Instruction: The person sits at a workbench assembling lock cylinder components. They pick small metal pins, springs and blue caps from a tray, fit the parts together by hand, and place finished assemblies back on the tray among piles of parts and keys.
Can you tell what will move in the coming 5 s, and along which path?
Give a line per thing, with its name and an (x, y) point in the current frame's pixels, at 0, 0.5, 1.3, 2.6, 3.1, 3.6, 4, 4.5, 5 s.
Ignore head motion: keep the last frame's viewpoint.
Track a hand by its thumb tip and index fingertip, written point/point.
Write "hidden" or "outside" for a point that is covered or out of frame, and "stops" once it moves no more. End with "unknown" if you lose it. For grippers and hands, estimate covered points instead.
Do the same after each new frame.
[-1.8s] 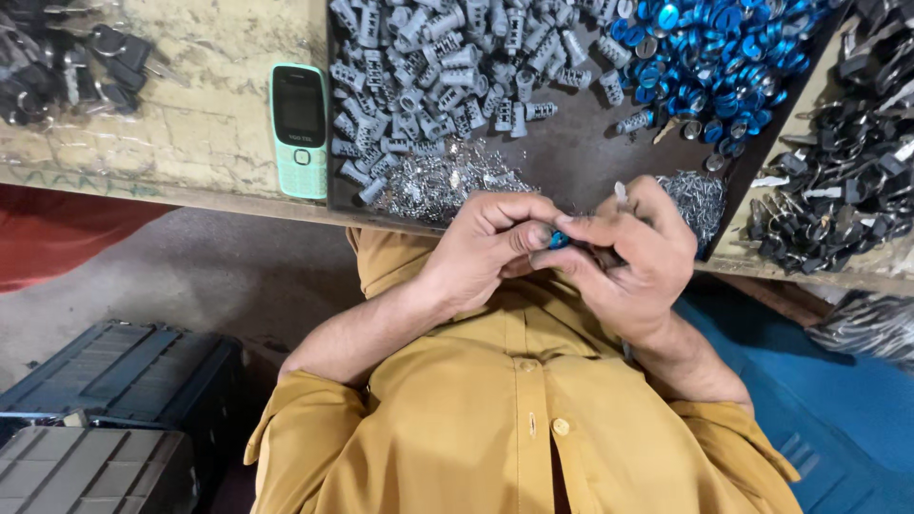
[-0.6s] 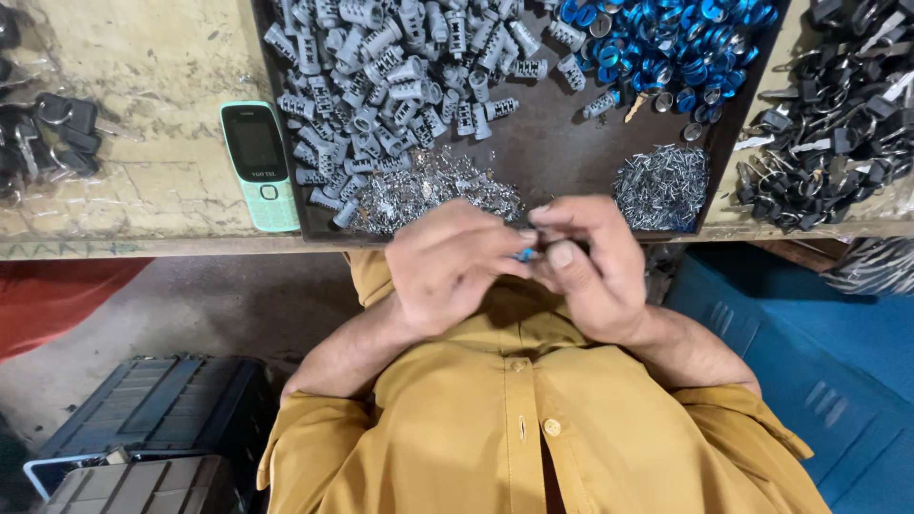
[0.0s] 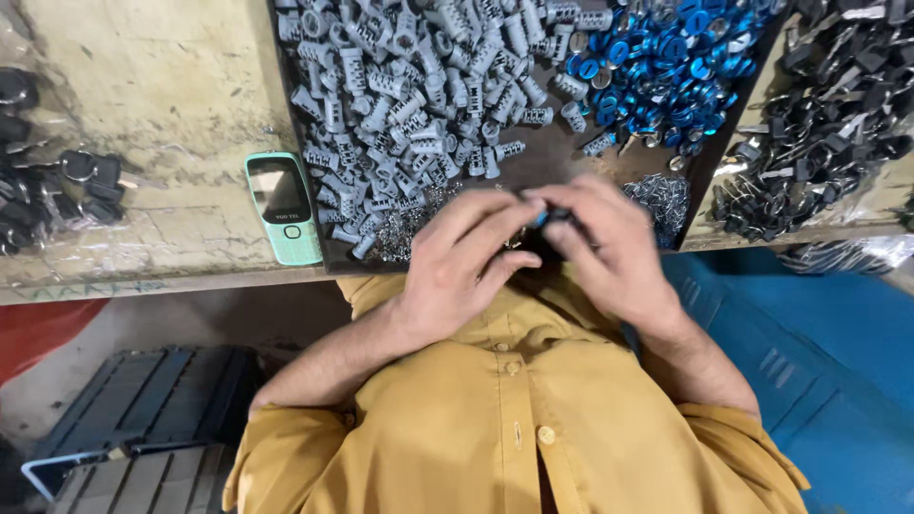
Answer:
black-headed keys on a ring: (561, 223) (547, 195) (577, 190) stops
grey lock cylinder with blue cap: (536, 218) (523, 184) (537, 185) stops
left hand: (526, 256)/(524, 214) (429, 240)/(420, 232) (501, 289)/(500, 286) (496, 257)/(484, 254) (495, 257)/(485, 255) (495, 256)/(484, 253) (495, 257)/(486, 254) (496, 259)/(487, 256) (533, 264)/(524, 260)
right hand: (543, 233)/(537, 181) (518, 200)/(506, 198) (558, 255)/(574, 245) (572, 236)/(563, 227) (573, 240)/(565, 231) (582, 228)/(584, 220) (574, 225)/(572, 215) (572, 222)/(576, 214) (564, 234)/(570, 227)

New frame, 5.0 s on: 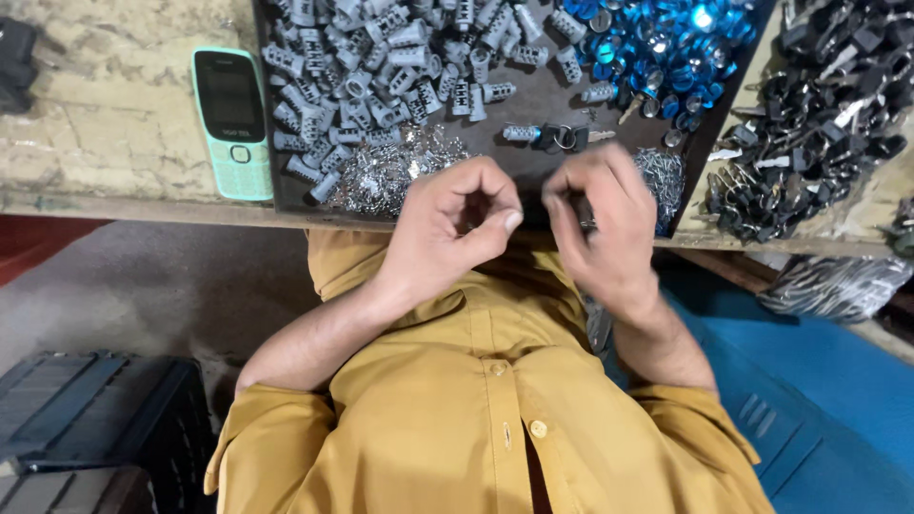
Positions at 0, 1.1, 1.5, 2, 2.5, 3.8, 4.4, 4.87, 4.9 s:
small metal lock plate: hidden (553, 223) (549, 215) hidden hidden (554, 210) (493, 183) (515, 192) (517, 195)
tiny metal spring: hidden hidden hidden (653, 208) (594, 227) (559, 206) hidden hidden hidden
left hand: (513, 220)/(503, 216) (543, 223)/(536, 222) (541, 221)/(530, 217) (525, 218)/(519, 219) (558, 224)/(552, 226) (544, 211)/(535, 215) (483, 180)/(478, 190) (505, 194)/(500, 203) (507, 196)/(502, 205)
right hand: (549, 198)/(557, 187) (566, 229)/(568, 211) (559, 220)/(563, 203) (656, 211)/(663, 211) (610, 223)/(612, 219) (548, 212)/(575, 213) (522, 104)/(524, 77) (530, 188)/(538, 157) (530, 191)/(537, 166)

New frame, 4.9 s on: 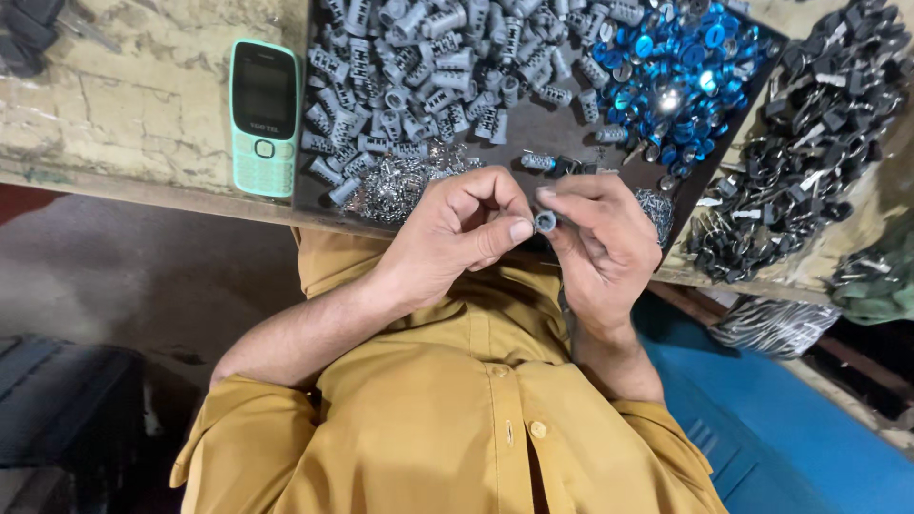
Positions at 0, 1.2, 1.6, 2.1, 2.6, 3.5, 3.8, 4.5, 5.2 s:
black-headed keys on a ring: (574, 167) (574, 167) (574, 167) (574, 167) (574, 167) (574, 167) (574, 167) (574, 167) (577, 253)
grey lock cylinder with blue cap: (538, 161) (538, 161) (538, 161) (538, 161) (538, 161) (538, 161) (538, 161) (538, 161) (549, 249)
grey slotted lock cylinder: (546, 221) (532, 244) (534, 239) (506, 226) (489, 230) (545, 244) (523, 235) (508, 223) (517, 222)
blue metal cap: hidden hidden hidden hidden hidden (549, 239) (529, 235) (515, 224) (526, 226)
left hand: (525, 224)/(516, 231) (526, 249)/(501, 241) (524, 256)/(533, 251) (511, 223)/(508, 218) (507, 225)/(511, 214) (538, 262)/(534, 249) (525, 244)/(530, 175) (509, 233)/(514, 220) (526, 235)/(531, 213)
right hand: (540, 220)/(550, 198) (545, 238)/(552, 230) (531, 237)/(558, 232) (629, 136)/(648, 118) (643, 101)/(651, 97) (555, 257)/(562, 234) (513, 302)/(543, 231) (575, 205)/(613, 167) (579, 253)/(595, 228)

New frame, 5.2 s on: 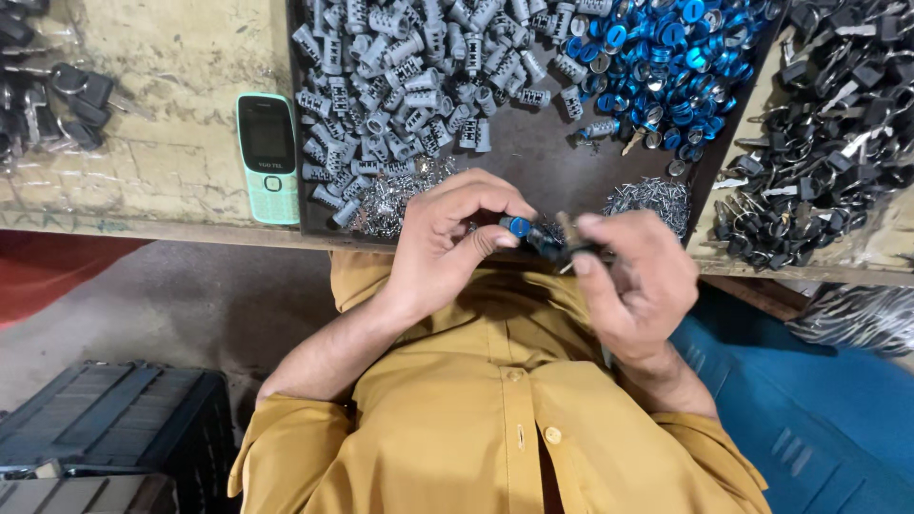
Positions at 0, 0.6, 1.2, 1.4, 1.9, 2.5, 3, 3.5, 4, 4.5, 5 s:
black-headed keys on a ring: (577, 250) (569, 246) (542, 223) (557, 228) (601, 283) (595, 256) (584, 247) (548, 206) (544, 227) (534, 234) (535, 233)
grey slotted lock cylinder: (510, 224) (536, 233) (511, 234) (518, 236) (535, 228) (550, 223) (536, 222) (502, 202) (497, 224) (493, 232) (505, 250)
blue metal cap: (520, 227) (544, 232) (537, 236) (534, 238) (546, 232) (558, 225) (544, 222) (516, 205) (513, 226) (505, 234) (512, 252)
left hand: (521, 237)/(523, 214) (513, 273)/(536, 247) (519, 240)/(523, 218) (526, 243)/(527, 226) (528, 221)/(541, 223) (545, 213)/(556, 223) (530, 215)/(541, 215) (516, 217)/(512, 198) (503, 233)/(512, 210) (505, 245)/(513, 218) (498, 250)/(511, 237)
right hand: (581, 249)/(592, 222) (554, 262)/(562, 225) (535, 225)/(520, 181) (547, 225)/(527, 200) (547, 259)/(559, 241) (525, 237)/(571, 220) (519, 234)/(559, 210) (545, 212)/(536, 173) (546, 215)/(521, 165) (546, 229)/(520, 172) (543, 234)/(506, 188)

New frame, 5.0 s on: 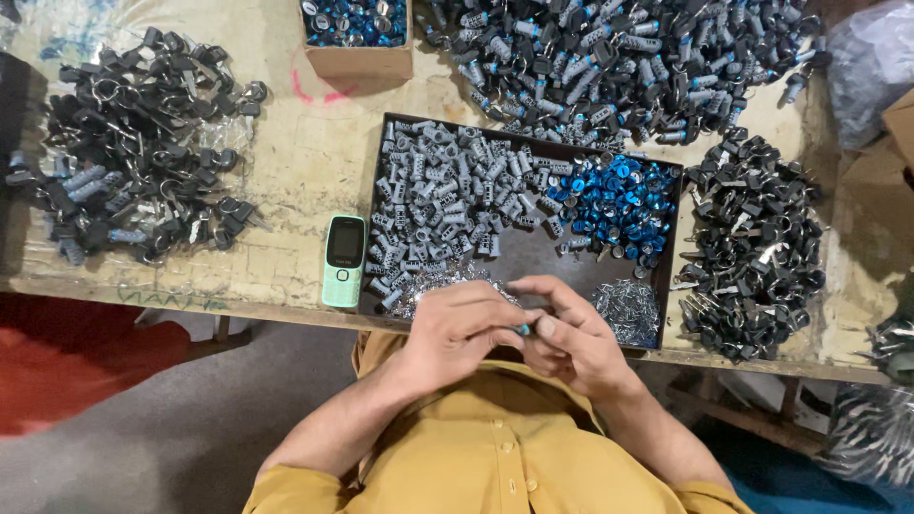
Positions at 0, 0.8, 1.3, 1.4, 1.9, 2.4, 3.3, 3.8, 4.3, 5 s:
grey slotted lock cylinder: (517, 328) (522, 322) (533, 346) hidden hidden hidden hidden hidden hidden hidden
small metal lock plate: hidden hidden hidden hidden hidden hidden (489, 281) (509, 298) (518, 327) (511, 319)
left hand: (512, 332)/(522, 315) (519, 331)/(523, 312) (518, 319)/(493, 259) (511, 297)/(490, 252) (476, 277)/(469, 263) (463, 285)/(461, 278) (481, 289)/(478, 276) (501, 310)/(495, 301) (510, 331)/(503, 328) (507, 320)/(498, 320)
right hand: (545, 322)/(515, 290) (525, 345)/(505, 268) (540, 347)/(527, 330) (613, 204)/(617, 155) (488, 302)/(483, 290) (495, 300)/(492, 292) (509, 292)/(503, 282) (515, 303)/(522, 295) (557, 325)/(575, 306) (581, 296)/(579, 279)

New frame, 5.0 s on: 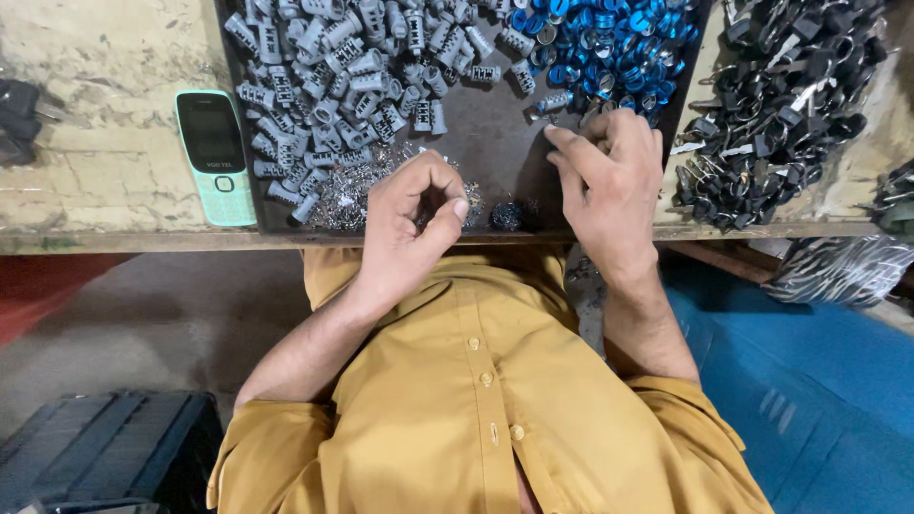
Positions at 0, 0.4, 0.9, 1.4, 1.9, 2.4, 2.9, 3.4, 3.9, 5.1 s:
small metal lock plate: (466, 203) (467, 201) (469, 200) (518, 204) (514, 201) (489, 192) (441, 182) (444, 187) stops
left hand: (461, 204)/(449, 206) (462, 202)/(449, 205) (465, 199)/(452, 203) (511, 207)/(504, 210) (505, 206)/(500, 209) (483, 198)/(479, 201) (439, 187)/(431, 191) stops
right hand: (555, 158)/(554, 136) (567, 162)/(572, 149) (558, 145)/(559, 133) (529, 207)/(534, 200) (523, 207)/(534, 198) (522, 171)/(525, 149) (494, 163)/(489, 149) (488, 145)/(480, 129) (494, 145)/(496, 133) (478, 147)/(484, 134)

